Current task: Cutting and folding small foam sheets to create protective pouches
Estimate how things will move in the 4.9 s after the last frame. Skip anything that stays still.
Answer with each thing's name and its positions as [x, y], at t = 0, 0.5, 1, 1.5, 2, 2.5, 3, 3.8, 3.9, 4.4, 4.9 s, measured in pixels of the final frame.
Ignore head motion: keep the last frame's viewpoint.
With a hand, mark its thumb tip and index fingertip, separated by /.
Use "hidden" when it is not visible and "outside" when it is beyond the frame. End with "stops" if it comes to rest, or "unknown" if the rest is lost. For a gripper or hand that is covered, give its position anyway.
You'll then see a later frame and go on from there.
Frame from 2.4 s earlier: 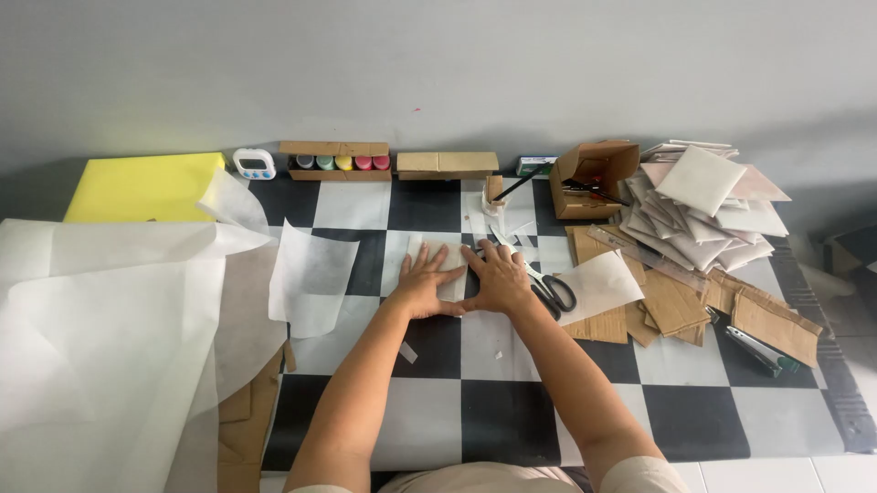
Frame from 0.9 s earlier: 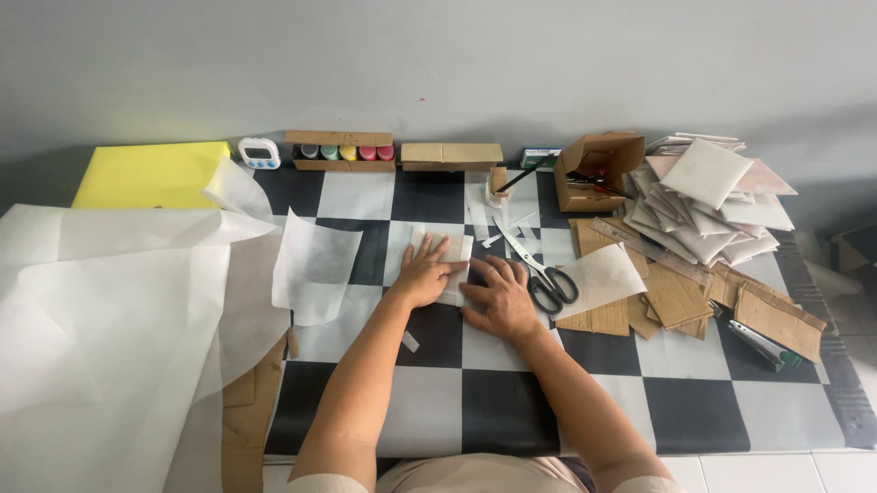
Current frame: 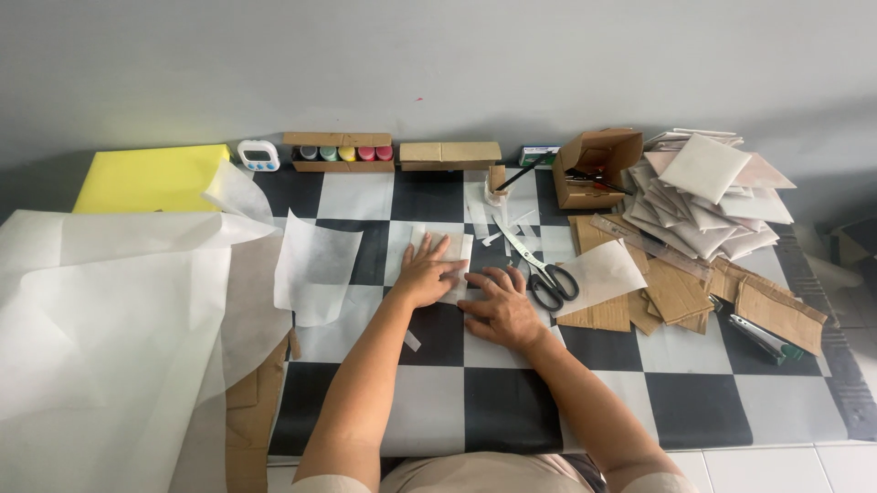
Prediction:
white foam pouch with cardboard insert: [441, 266] [441, 263] [442, 265] [438, 262] [443, 260] [454, 245] [460, 213] [457, 217] [456, 217] [448, 239] [445, 249]
left hand: [459, 280]/[466, 264] [464, 295]/[467, 263] [463, 295]/[466, 247] [454, 263]/[450, 239] [411, 260]/[401, 251] [438, 253]/[434, 256] [450, 236]/[449, 244] [443, 242]/[446, 249] [441, 243]/[443, 252] [422, 248]/[423, 243] [433, 259]/[412, 249]
right hand: [464, 322]/[460, 306] [459, 316]/[459, 285] [456, 274]/[466, 247] [488, 247]/[489, 240] [471, 276]/[474, 264] [490, 252]/[490, 234] [463, 254]/[465, 256] [480, 248]/[476, 254] [478, 250]/[474, 255] [536, 194]/[544, 191] [520, 156]/[525, 153]

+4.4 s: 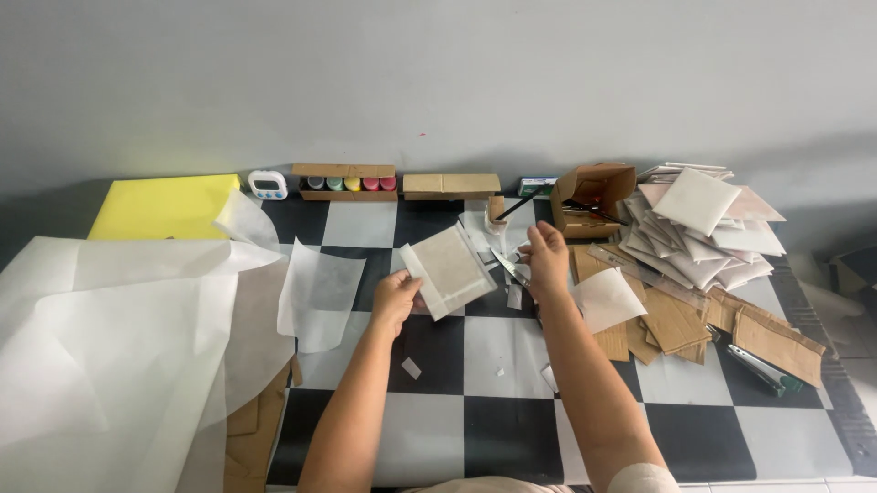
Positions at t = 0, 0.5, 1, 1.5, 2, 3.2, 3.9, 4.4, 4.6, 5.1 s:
white foam pouch with cardboard insert: [448, 270] [445, 279] [450, 284] stops
thin black glue brush: [519, 204] [513, 202] [522, 198] [515, 212] [528, 214] [449, 267] [453, 276] [453, 279] [452, 277] [447, 285]
small glue jar with brown flap: [496, 218] [496, 218] [505, 218] [503, 232] [517, 240] stops
left hand: [422, 278]/[424, 273] [433, 290]/[412, 280] [428, 287]/[423, 278] [418, 281]/[421, 272] [418, 281]/[423, 281] [409, 280]/[402, 258] stops
right hand: [533, 227]/[541, 225] [518, 190]/[523, 188] [530, 190]/[533, 190] [507, 203]/[516, 199] [536, 199]/[537, 195] [466, 258]/[468, 255] [463, 282]/[464, 275] [469, 280]/[458, 279] [466, 281]/[456, 279] [460, 291]/[453, 287]

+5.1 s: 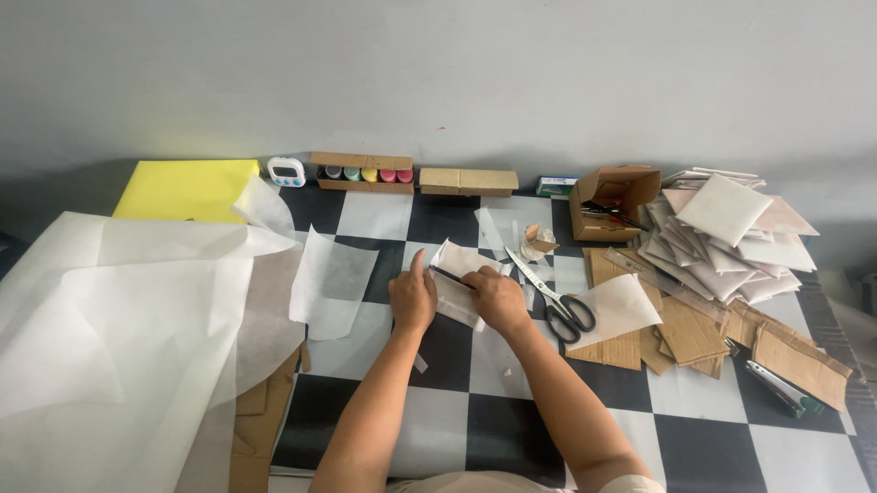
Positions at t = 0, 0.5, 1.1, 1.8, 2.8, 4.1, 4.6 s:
white foam pouch with cardboard insert: [462, 285] [467, 287] [465, 287] [467, 278] [475, 277] [461, 330] [463, 332]
thin black glue brush: [462, 282] [482, 270] [483, 272] [497, 274] [485, 295] [511, 301] [530, 295]
left hand: [424, 276]/[420, 251] [432, 286]/[444, 280] [428, 265]/[431, 258] [446, 275]/[440, 261] [458, 274]/[458, 268] [456, 305]/[468, 282] [463, 310]/[476, 287]
right hand: [475, 289]/[468, 285] [492, 281]/[488, 272] [491, 280]/[490, 272] [499, 278]/[496, 264] [492, 279]/[483, 270] [514, 263]/[514, 271] [508, 269]/[508, 278]

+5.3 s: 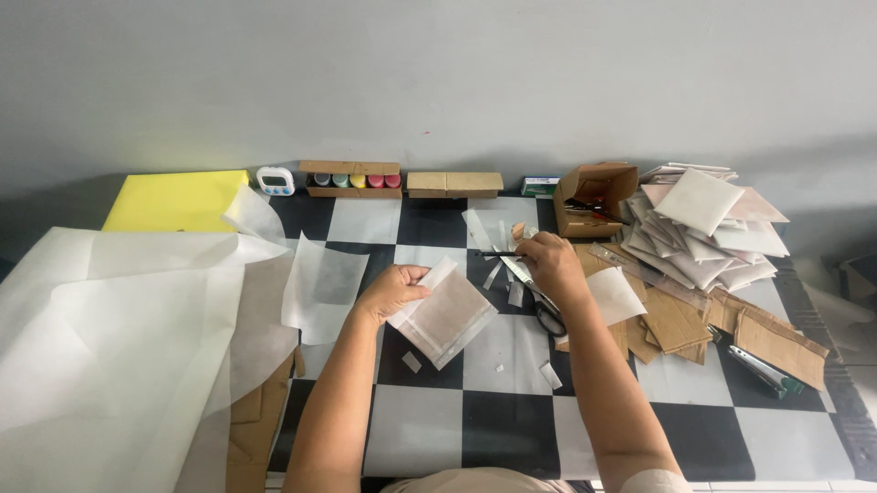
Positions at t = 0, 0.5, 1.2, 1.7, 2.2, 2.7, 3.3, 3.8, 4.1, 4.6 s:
white foam pouch with cardboard insert: [443, 314] [460, 307] [465, 315] [475, 323] [484, 302] [480, 292] [457, 305] [454, 288] [439, 321] [431, 325]
thin black glue brush: [510, 253] [497, 260] [471, 275] stops
black-handled scissors: [536, 296] [536, 296] [536, 296] [536, 296] [536, 296] [536, 296] [536, 296] [537, 295] [537, 298] [513, 311]
left hand: [432, 296]/[439, 274] [450, 301]/[450, 289] [462, 295]/[457, 295] [463, 306]/[455, 307] [452, 306]/[447, 302] [442, 281]/[441, 275] [444, 281]/[444, 281] [431, 266]/[432, 261] [434, 286]/[437, 277] [429, 291]/[439, 275]
right hand: [521, 256]/[517, 255] [472, 283]/[468, 282] [459, 288]/[466, 284] [466, 279]/[469, 279] [478, 262]/[484, 264] [489, 250]/[496, 253] [500, 247]/[499, 249] [550, 317]/[559, 295] [551, 317]/[550, 293] [521, 326]/[525, 292]

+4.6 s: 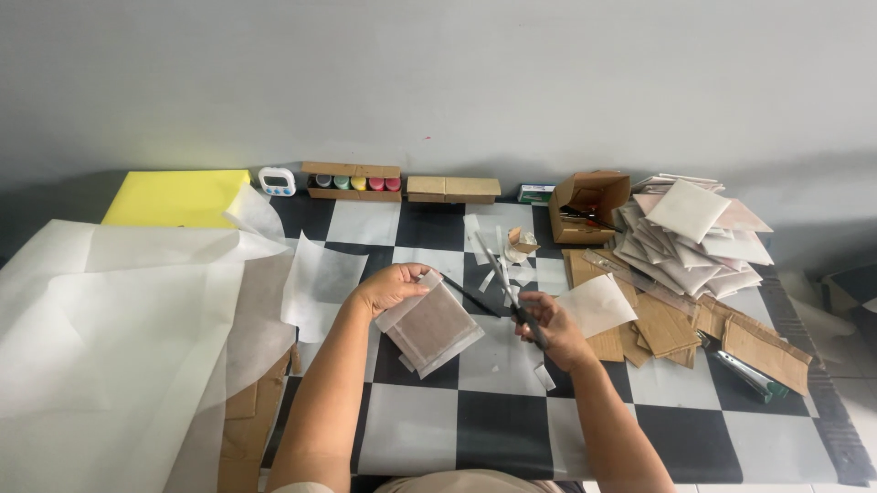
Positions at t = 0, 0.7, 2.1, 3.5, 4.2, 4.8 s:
white foam pouch with cardboard insert: [429, 326] [429, 326] [433, 319] [444, 317] [435, 264] [450, 270]
black-handled scissors: [515, 301] [483, 322] [492, 315] [496, 313] [523, 294] [532, 302]
left hand: [428, 293]/[438, 277] [433, 292]/[443, 279] [431, 284]/[440, 269] [443, 284]/[453, 266] [404, 253]/[400, 241] [417, 259]/[411, 248]
right hand: [516, 328]/[521, 295] [480, 354]/[485, 310] [491, 349]/[497, 309] [504, 335]/[502, 304] [530, 321]/[531, 305] [482, 289]/[496, 262]

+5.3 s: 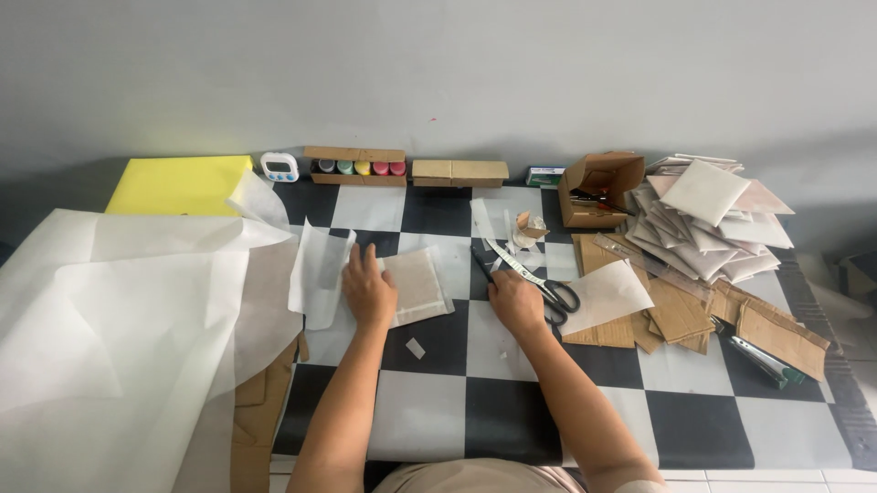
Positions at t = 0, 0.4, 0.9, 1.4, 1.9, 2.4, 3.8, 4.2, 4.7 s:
left hand: [385, 274]/[370, 247] [429, 282]/[423, 264] [427, 284]/[422, 262] [425, 284]/[431, 270] [430, 293]/[430, 270] [424, 294]/[429, 270] [440, 285]/[429, 261] [441, 286]/[431, 260] [446, 296]/[427, 254]
right hand: [491, 287]/[495, 283] [466, 291]/[458, 287] [435, 295]/[439, 290] [428, 301]/[432, 293] [424, 286]/[431, 265] [418, 300]/[427, 259] [432, 349]/[442, 305] [429, 350]/[443, 308] [429, 348]/[438, 314]

